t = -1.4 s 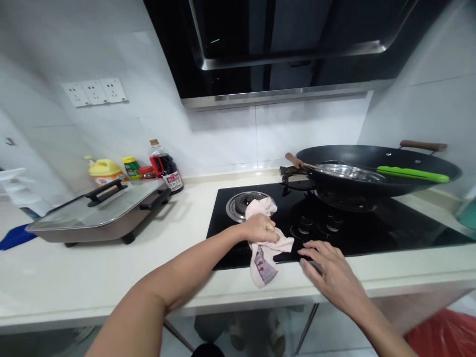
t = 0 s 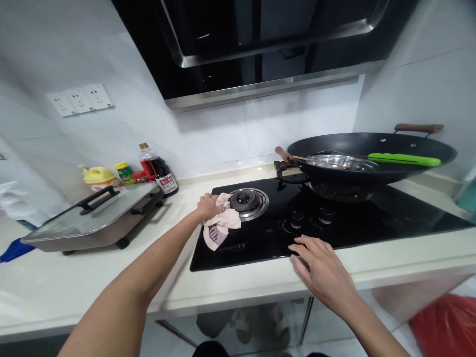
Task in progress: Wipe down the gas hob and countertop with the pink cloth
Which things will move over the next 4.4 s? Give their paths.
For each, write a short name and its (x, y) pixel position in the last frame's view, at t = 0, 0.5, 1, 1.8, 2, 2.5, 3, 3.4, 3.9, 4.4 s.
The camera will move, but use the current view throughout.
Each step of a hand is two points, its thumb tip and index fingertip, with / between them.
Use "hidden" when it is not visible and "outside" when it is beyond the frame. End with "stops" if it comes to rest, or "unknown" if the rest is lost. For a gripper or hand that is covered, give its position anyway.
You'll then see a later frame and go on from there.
pink cloth: (221, 221) (227, 198) (265, 191) (217, 210) (215, 219) (221, 241) (236, 242) (228, 247) (205, 275) (258, 231)
left hand: (223, 208)/(219, 199) (234, 191)/(239, 188) (260, 193)/(264, 188) (230, 200)/(229, 197) (225, 209)/(222, 207) (239, 228)/(234, 222) (252, 245)/(245, 212) (186, 255)/(188, 237) (172, 278)/(176, 270) (170, 279)/(173, 274)
right hand: (295, 255)/(289, 248) (295, 256)/(288, 248) (300, 257)/(288, 248) (301, 256)/(289, 249) (301, 256)/(290, 249) (299, 258)/(290, 250) (282, 243)/(276, 233) (214, 243)/(230, 216) (212, 288)/(204, 254) (255, 236)/(257, 213)

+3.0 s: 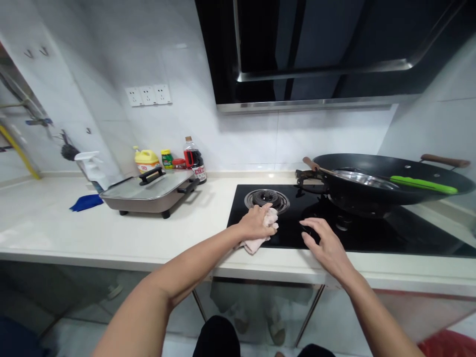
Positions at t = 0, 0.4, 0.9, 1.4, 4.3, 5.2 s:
pink cloth: (262, 228) (254, 230) (236, 247) (280, 224) (285, 222) (233, 191)
left hand: (277, 232)/(271, 205) (223, 228)/(222, 216) (209, 244)/(210, 240) (208, 244)/(208, 242) (234, 341)/(243, 330) unknown
right hand: (304, 232)/(299, 225) (245, 224)/(257, 207) (241, 258)/(236, 231) (278, 227)/(281, 208) (283, 228)/(282, 211) (229, 193)/(231, 183)

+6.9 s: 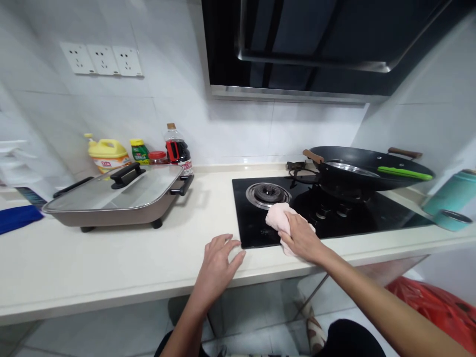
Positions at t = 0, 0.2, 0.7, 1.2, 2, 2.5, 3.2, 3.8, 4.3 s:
pink cloth: (282, 221) (248, 241) (237, 194) (237, 248) (309, 237) (310, 230) (310, 219) (216, 266) (353, 236)
left hand: (241, 252)/(241, 246) (235, 249)/(235, 243) (224, 241)/(221, 234) (211, 233)/(210, 229) (230, 236)/(225, 238) (239, 247)/(236, 246) (239, 242)/(235, 237) (195, 235)/(198, 234) (187, 249)/(184, 249)
right hand: (280, 232)/(280, 214) (252, 250)/(247, 231) (234, 194)/(238, 183) (243, 263)/(230, 240) (314, 250)/(314, 234) unknown

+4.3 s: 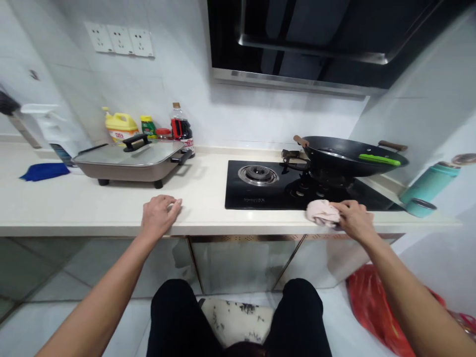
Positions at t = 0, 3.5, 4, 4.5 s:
pink cloth: (323, 212) (22, 254) outside outside
right hand: (335, 215)/(328, 206) (34, 246)/(27, 248) unknown

